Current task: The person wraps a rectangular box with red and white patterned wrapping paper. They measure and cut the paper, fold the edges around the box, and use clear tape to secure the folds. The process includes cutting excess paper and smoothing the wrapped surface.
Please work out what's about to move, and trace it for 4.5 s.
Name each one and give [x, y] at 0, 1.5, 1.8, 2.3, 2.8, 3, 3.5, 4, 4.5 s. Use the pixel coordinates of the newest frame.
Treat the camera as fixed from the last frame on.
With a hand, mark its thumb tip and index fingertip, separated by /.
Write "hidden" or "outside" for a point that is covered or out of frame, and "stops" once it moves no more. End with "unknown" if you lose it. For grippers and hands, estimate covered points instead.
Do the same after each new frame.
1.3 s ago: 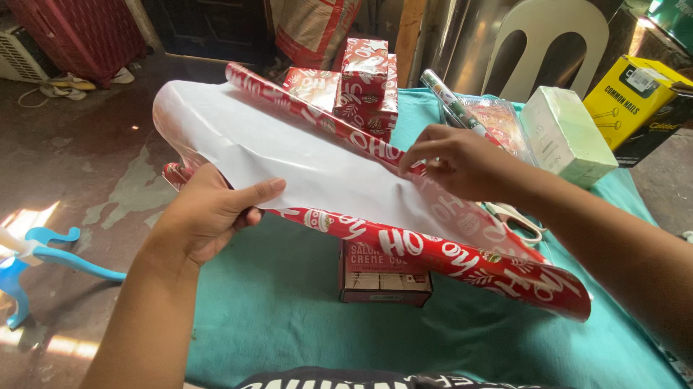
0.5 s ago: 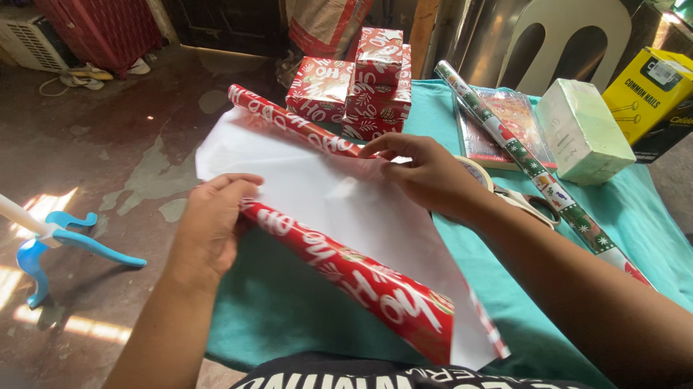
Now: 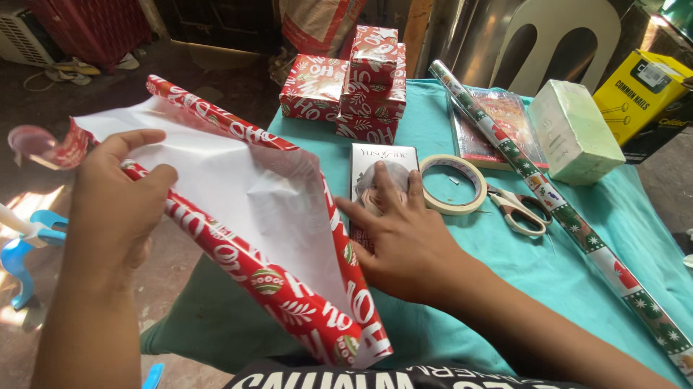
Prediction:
red and white patterned wrapping paper: [254, 205] [301, 234] [301, 236] [336, 237] [299, 241] [307, 242] [313, 243] [305, 238] [311, 212]
pink hair color box with a woman's face: [384, 194] [337, 218] [338, 216] [345, 196] [342, 218] [340, 212] [362, 224] [360, 218] [357, 202]
left hand: [172, 171]/[162, 135] [284, 254]/[275, 228] [282, 264]/[282, 232] [315, 224]/[325, 185] [279, 232]/[271, 232] [319, 276]/[302, 251] [269, 278]/[294, 252] [209, 235]/[197, 190] [225, 191]/[170, 160]
right hand: [347, 242]/[344, 196] [345, 251]/[322, 193] [358, 231]/[350, 164] [358, 233]/[345, 166] [379, 214]/[344, 159] [369, 232]/[337, 172] [417, 268]/[348, 192] [406, 266]/[352, 186] [392, 253]/[370, 166]

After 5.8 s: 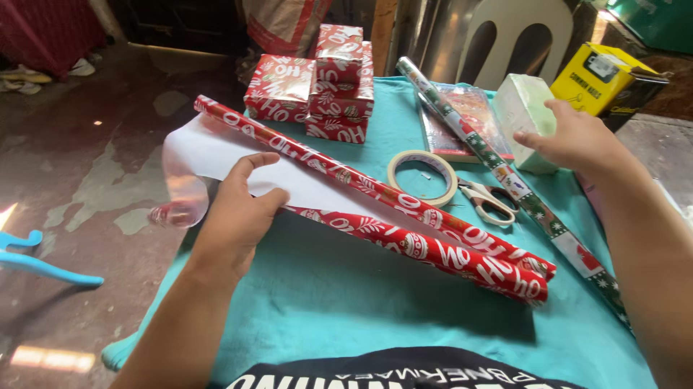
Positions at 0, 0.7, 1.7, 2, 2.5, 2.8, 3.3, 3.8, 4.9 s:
red and white patterned wrapping paper: [346, 200] [352, 207] [326, 217] [339, 222] [352, 234] [357, 236] [367, 232] [364, 238] [346, 224]
light green rectangular box: [528, 121] [533, 113] [418, 224] [445, 232] [327, 190] [282, 172] [290, 173] stops
left hand: [288, 196]/[275, 159] [352, 256]/[358, 247] [373, 301]/[382, 282] [373, 313]/[396, 294] [379, 307]/[416, 286] [367, 304]/[403, 275] [360, 326]/[381, 307] [330, 322]/[350, 316] [224, 175]/[207, 165]
right hand: [522, 141]/[558, 104] [554, 142]/[585, 85] [449, 261]/[440, 190] [473, 271]/[465, 202] [358, 224]/[344, 168] [311, 208]/[297, 148] [470, 205]/[462, 176] [435, 231]/[430, 199] [387, 220]/[378, 182]

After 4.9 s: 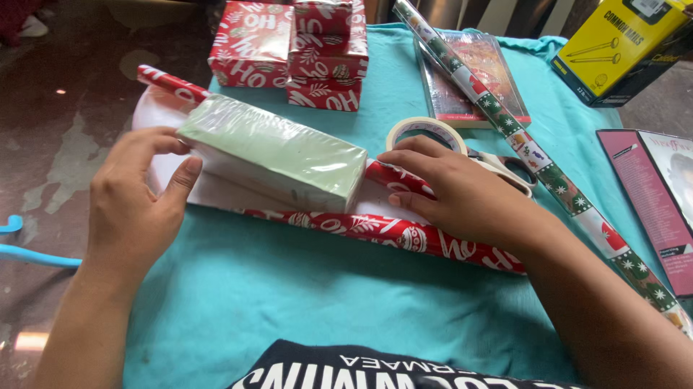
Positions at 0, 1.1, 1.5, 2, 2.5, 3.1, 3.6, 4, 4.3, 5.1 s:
red and white patterned wrapping paper: [346, 205] [348, 234] [339, 198] [357, 204] [343, 202] [345, 205] [343, 203] [348, 191] [350, 183] [361, 183]
light green rectangular box: [273, 153] [335, 187] [449, 215] [472, 217] [465, 212] [475, 213] [477, 212] [479, 208] [483, 203] [488, 205]
left hand: [204, 158]/[183, 146] [352, 231]/[377, 165] [455, 265]/[511, 196] [444, 330]/[465, 285] [400, 301]/[414, 276] [378, 316]/[417, 289] [352, 292]/[390, 274] [361, 253]/[378, 246] [377, 236]/[376, 233] [384, 222]/[397, 189]
right hand: [392, 201]/[382, 158] [468, 318]/[462, 262] [501, 312]/[533, 208] [540, 278]/[537, 194] [524, 260]/[507, 181] [529, 268]/[524, 184] [528, 277]/[524, 182] [533, 266]/[530, 180] [535, 258]/[531, 179] [555, 250]/[538, 186]

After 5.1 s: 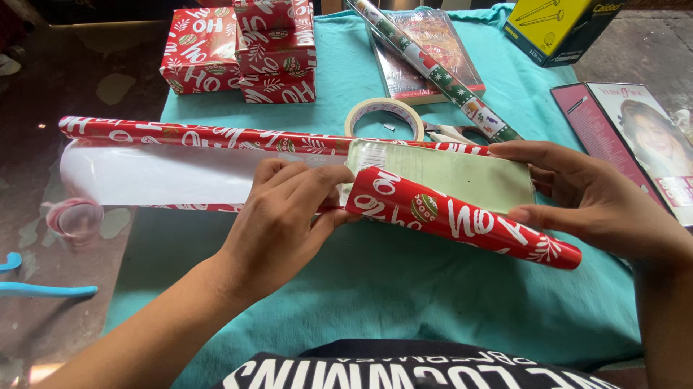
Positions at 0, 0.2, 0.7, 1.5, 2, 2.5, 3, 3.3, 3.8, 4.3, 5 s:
red and white patterned wrapping paper: [314, 178] [314, 177] [308, 186] [307, 176] [311, 191] [310, 188] [305, 187] [310, 177] [298, 188] [302, 194] [266, 197]
light green rectangular box: [442, 182] [440, 177] [436, 189] [436, 189] [436, 189] [427, 201] [434, 200] [440, 185] [428, 180] [430, 172] [404, 194]
left hand: [346, 214]/[349, 179] [348, 215]/[355, 155] [364, 237]/[365, 206] [322, 100]/[340, 92] [344, 137]/[388, 98] [319, 181]/[342, 171] [345, 201]/[364, 163] [328, 181]/[328, 142] [395, 260]/[363, 244] [307, 273]/[324, 274] [175, 206]/[170, 186]
right hand: [517, 216]/[495, 156] [538, 191]/[498, 171] [492, 158]/[458, 144] [478, 141]/[459, 95] [490, 118]/[486, 112] [483, 220]/[453, 183] [480, 232]/[459, 180] [485, 209]/[473, 153] [464, 215]/[428, 159] [446, 215]/[408, 117] [415, 226]/[366, 153]

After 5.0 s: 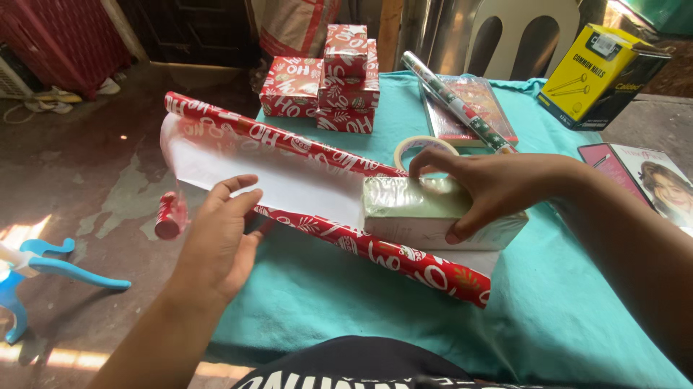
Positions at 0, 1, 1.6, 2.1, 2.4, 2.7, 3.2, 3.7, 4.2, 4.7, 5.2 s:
red and white patterned wrapping paper: [325, 200] [435, 144] [439, 210] [405, 212] [412, 193] [403, 199] [414, 199] [423, 202] [419, 201] [413, 193] [407, 201]
light green rectangular box: [442, 214] [549, 249] [505, 227] [469, 210] [406, 235] [411, 233] [426, 244] [426, 244] [433, 245] [438, 225] [444, 151]
left hand: [257, 194]/[253, 178] [391, 66]/[437, 21] [412, 151]/[413, 92] [352, 208]/[352, 187] [327, 206]/[340, 187] [314, 211]/[333, 189] [337, 213]/[339, 204] [351, 243]/[363, 197] [338, 191]/[327, 182] [342, 197]/[353, 131] [335, 209]/[336, 144]
right hand: [450, 241]/[413, 177] [545, 271]/[562, 205] [492, 229]/[518, 184] [470, 229]/[485, 169] [421, 256]/[412, 187] [425, 260]/[395, 187] [503, 226]/[485, 211] [515, 257]/[502, 235] [502, 290]/[492, 217] [485, 261]/[482, 190] [482, 169]/[473, 123]

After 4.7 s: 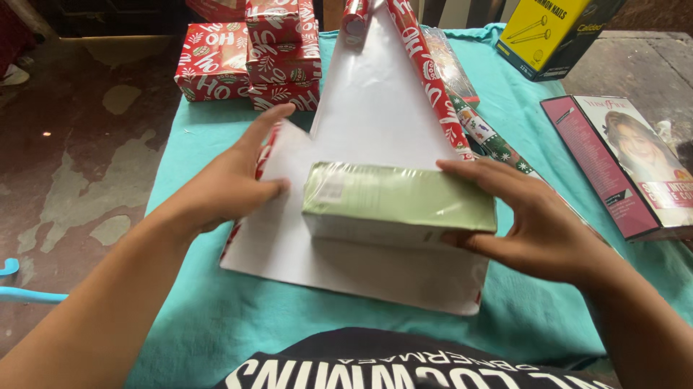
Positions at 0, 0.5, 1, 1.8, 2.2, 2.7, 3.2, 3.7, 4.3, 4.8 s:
red and white patterned wrapping paper: [368, 173] [363, 182] [359, 178] [368, 179] [383, 178] [382, 179] [385, 176] [359, 206] [305, 176] [311, 167]
light green rectangular box: [398, 205] [399, 119] [401, 121] [406, 121] [406, 120] [407, 118] [401, 122] [402, 178] [398, 134] [395, 134]
left hand: [288, 188]/[291, 108] [282, 203]/[275, 125] [280, 188]/[262, 118] [312, 131]/[317, 128] [315, 114]/[325, 125] [310, 91]/[325, 118] [322, 191]/[281, 128] [274, 202]/[265, 155] [215, 187]/[225, 141] [246, 180]/[269, 145]
right hand: [449, 242]/[440, 163] [441, 137]/[426, 84] [458, 136]/[441, 79] [455, 143]/[445, 91] [456, 142]/[447, 89] [457, 142]/[447, 86] [442, 148]/[442, 91] [440, 212]/[448, 149] [425, 165]/[451, 115] [417, 163]/[442, 115]

